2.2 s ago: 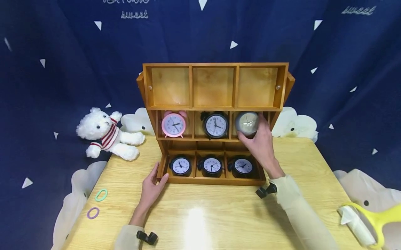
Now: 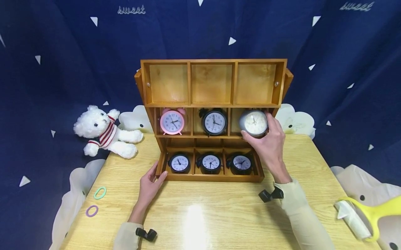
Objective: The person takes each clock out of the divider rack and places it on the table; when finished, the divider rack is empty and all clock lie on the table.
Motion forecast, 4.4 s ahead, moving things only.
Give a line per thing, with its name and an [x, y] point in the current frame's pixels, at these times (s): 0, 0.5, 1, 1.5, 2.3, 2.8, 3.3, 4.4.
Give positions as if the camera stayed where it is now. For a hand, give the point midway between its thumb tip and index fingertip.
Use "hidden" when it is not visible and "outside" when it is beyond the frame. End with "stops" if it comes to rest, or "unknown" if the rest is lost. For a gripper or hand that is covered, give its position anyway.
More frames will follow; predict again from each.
silver-blue round alarm clock: [254, 124] [263, 130] [277, 140] [295, 137] [282, 136] [275, 139] stops
right hand: [255, 123] [264, 131] [278, 140] [296, 137] [284, 135] [276, 139] [276, 139] [283, 140]

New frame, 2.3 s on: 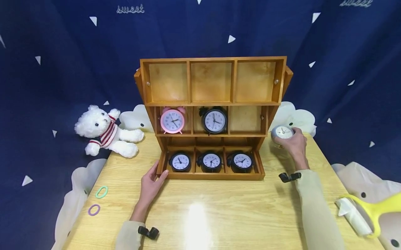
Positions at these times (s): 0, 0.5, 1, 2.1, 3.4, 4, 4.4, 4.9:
silver-blue round alarm clock: [283, 134] [275, 138] stops
right hand: [284, 133] [277, 137] [276, 137] [283, 138] [277, 145] [247, 136] [230, 129] [219, 122]

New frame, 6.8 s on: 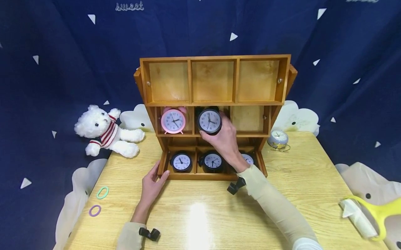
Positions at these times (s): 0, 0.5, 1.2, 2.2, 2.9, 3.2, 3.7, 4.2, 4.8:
black twin-bell alarm clock: [209, 121] [209, 121] [215, 127] [249, 132] [280, 139] [291, 139] [305, 135] [308, 136] [307, 139]
right hand: [210, 122] [210, 122] [216, 127] [251, 132] [283, 141] [294, 141] [306, 136] [310, 135] [311, 138]

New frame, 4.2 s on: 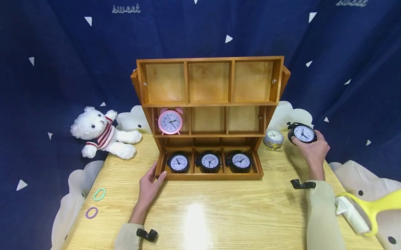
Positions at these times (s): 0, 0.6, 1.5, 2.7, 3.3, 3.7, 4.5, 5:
right hand: [305, 134] [305, 138] [306, 139] [289, 152] [250, 157] [248, 157] [243, 161] [241, 161]

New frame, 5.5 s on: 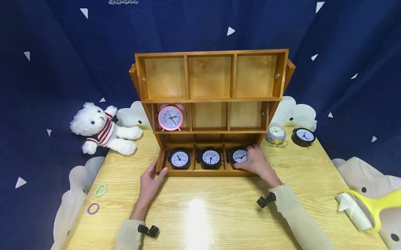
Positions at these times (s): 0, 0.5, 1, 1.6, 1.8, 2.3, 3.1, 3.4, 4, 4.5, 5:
black twin-bell alarm clock: [239, 157] [240, 155] [244, 153] [248, 154] [251, 155] [265, 156] [298, 156] [304, 156] [315, 159] [319, 160] [322, 160]
right hand: [242, 161] [243, 155] [245, 153] [249, 153] [251, 153] [266, 154] [299, 154] [305, 154] [317, 157] [320, 157] [325, 159]

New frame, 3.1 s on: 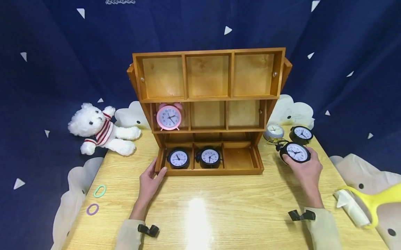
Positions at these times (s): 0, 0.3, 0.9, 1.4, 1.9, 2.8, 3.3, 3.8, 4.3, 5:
black twin-bell alarm clock: [296, 153] [302, 154] [313, 156] [316, 157] [320, 158] stops
right hand: [297, 151] [303, 152] [315, 154] [318, 155] [323, 156] [312, 143] [297, 146] [271, 149] [250, 152] [219, 155]

